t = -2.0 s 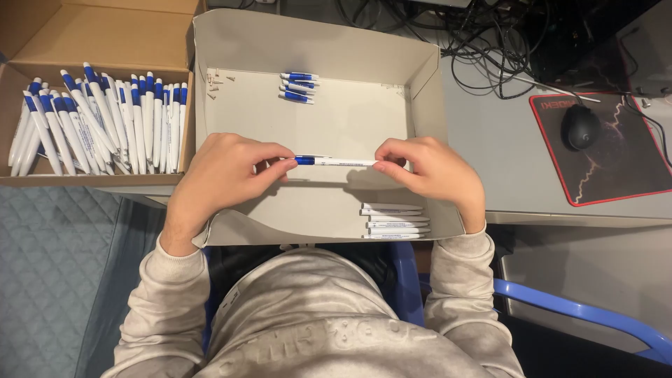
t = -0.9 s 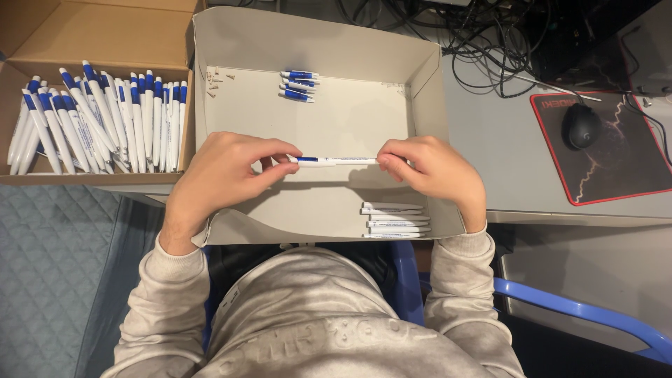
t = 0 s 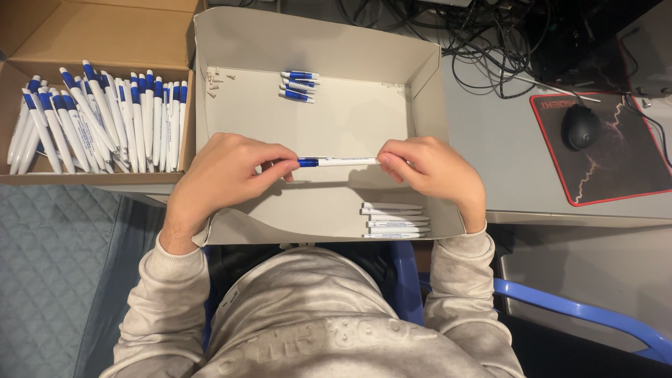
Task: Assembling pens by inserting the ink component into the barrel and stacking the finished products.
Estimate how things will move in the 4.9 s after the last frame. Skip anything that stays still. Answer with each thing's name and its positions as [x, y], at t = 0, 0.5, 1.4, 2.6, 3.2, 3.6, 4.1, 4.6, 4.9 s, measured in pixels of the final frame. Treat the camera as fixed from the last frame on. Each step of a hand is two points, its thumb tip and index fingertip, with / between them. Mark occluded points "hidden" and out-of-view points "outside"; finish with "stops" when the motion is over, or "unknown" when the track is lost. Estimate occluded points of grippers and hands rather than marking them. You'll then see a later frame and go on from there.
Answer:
right hand: [382, 154]/[390, 174] [381, 163]/[384, 168] [393, 156]/[384, 154] [388, 154]/[378, 151] [383, 158]/[368, 153] [380, 161]/[370, 164] stops

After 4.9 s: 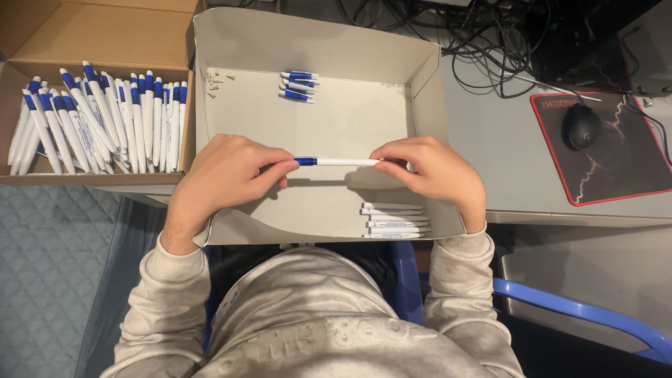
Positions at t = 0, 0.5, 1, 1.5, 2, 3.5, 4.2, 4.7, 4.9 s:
blue pen top with white clip: [306, 161] [305, 161] [306, 159] [307, 159] [305, 160] [307, 162] [302, 144] [254, 97] [224, 57]
left hand: [287, 166]/[288, 180] [289, 169]/[299, 159] [286, 162]/[288, 172] [285, 164]/[294, 164] [287, 157]/[282, 179] [288, 159]/[295, 176] [279, 143]/[283, 167] [239, 104]/[260, 89] [210, 66]/[222, 51]

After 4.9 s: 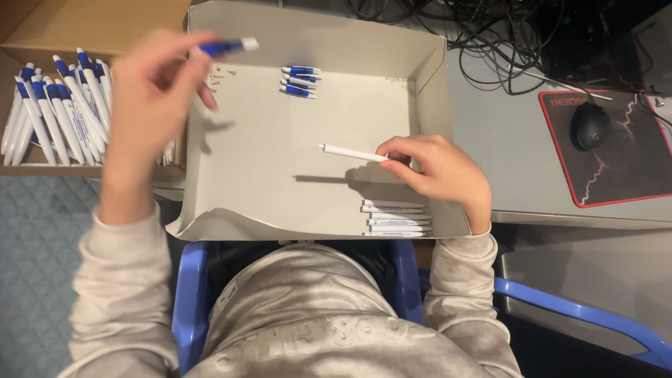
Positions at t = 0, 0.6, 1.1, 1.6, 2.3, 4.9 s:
white pen barrel: [357, 154] [357, 155] [359, 156] [357, 158] [358, 153] [332, 142]
blue pen top with white clip: [224, 47] [265, 48] [290, 48] [298, 67] hidden [297, 70]
right hand: [385, 164]/[380, 160] [384, 165]/[381, 161] [386, 166]/[384, 163] [385, 167]/[382, 162] [387, 166]/[383, 161] [604, 225]/[590, 201]

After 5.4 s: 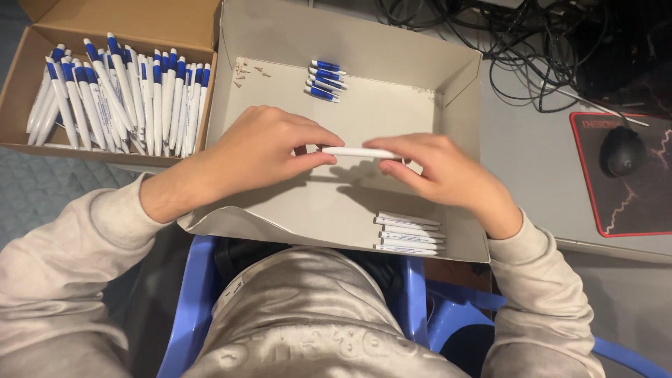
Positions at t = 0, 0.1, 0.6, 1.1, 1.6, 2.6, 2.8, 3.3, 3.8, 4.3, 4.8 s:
white pen barrel: [363, 152] [363, 154] [365, 162] [377, 178] [374, 179] [387, 167] [385, 170] [380, 174] stops
thin white ink refill: hidden hidden hidden [334, 166] [310, 171] [302, 175] [285, 191] [270, 210] [269, 210] [266, 216] [266, 216]
left hand: [331, 157]/[342, 151] [331, 159]/[341, 151] [316, 154]/[325, 154] [315, 163]/[323, 166] [270, 169]/[273, 173] [259, 171]/[251, 175] [249, 180]/[242, 182] [250, 180]/[245, 182] [287, 197]/[287, 204] [326, 181]/[335, 164] [334, 176]/[344, 175]
right hand: [384, 161]/[365, 143] [384, 162]/[364, 152] [383, 169]/[364, 162] [376, 183]/[357, 171] [380, 179]/[356, 173] [388, 171]/[382, 175] [386, 173]/[381, 177] [383, 174]/[369, 177] [382, 176]/[361, 171] [380, 188]/[360, 175] [379, 183]/[367, 178]

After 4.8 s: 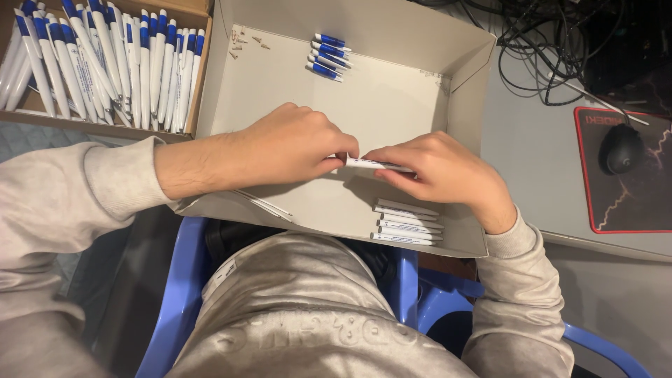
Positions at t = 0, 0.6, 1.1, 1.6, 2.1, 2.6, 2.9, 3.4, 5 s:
white pen barrel: [380, 165] [379, 165] [379, 165] [380, 165] [380, 163] [385, 168] [395, 174] [406, 197] [413, 202]
small metal spring: hidden hidden hidden hidden [343, 162] [329, 151] [325, 144] hidden hidden
left hand: [335, 161]/[345, 161] [338, 165]/[343, 164] [337, 164]/[337, 168] [337, 160]/[336, 165] [331, 153]/[327, 160] [306, 142]/[304, 149] [302, 138]/[297, 145] [326, 89]/[318, 90] [159, 17]/[118, 23]
right hand: [381, 171]/[369, 165] [383, 168]/[369, 161] [382, 169]/[370, 163] [382, 168]/[370, 162] [384, 167]/[373, 161] [391, 171]/[389, 169] [399, 178]/[399, 177] [408, 198]/[408, 194] [418, 178]/[412, 186]

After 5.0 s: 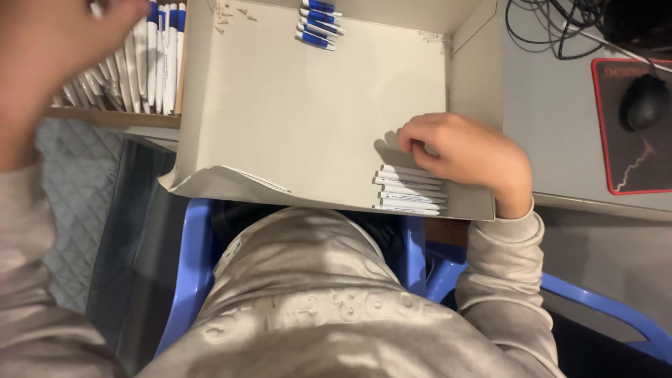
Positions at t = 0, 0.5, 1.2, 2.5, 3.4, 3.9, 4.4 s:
white and blue click pen: hidden hidden [152, 3] [355, 122] [354, 121] [351, 124] [350, 125]
left hand: outside/[103, 7] [158, 73]/[128, 89] [151, 24]/[149, 15] [305, 121]/[308, 106] [307, 126]/[317, 113] [305, 123]/[313, 123] [303, 128]/[302, 144]
right hand: [419, 148]/[414, 157] [420, 148]/[413, 155] [416, 140]/[410, 141] [372, 126]/[374, 132] [372, 121]/[376, 131] [372, 126]/[381, 138] [374, 126]/[385, 136]

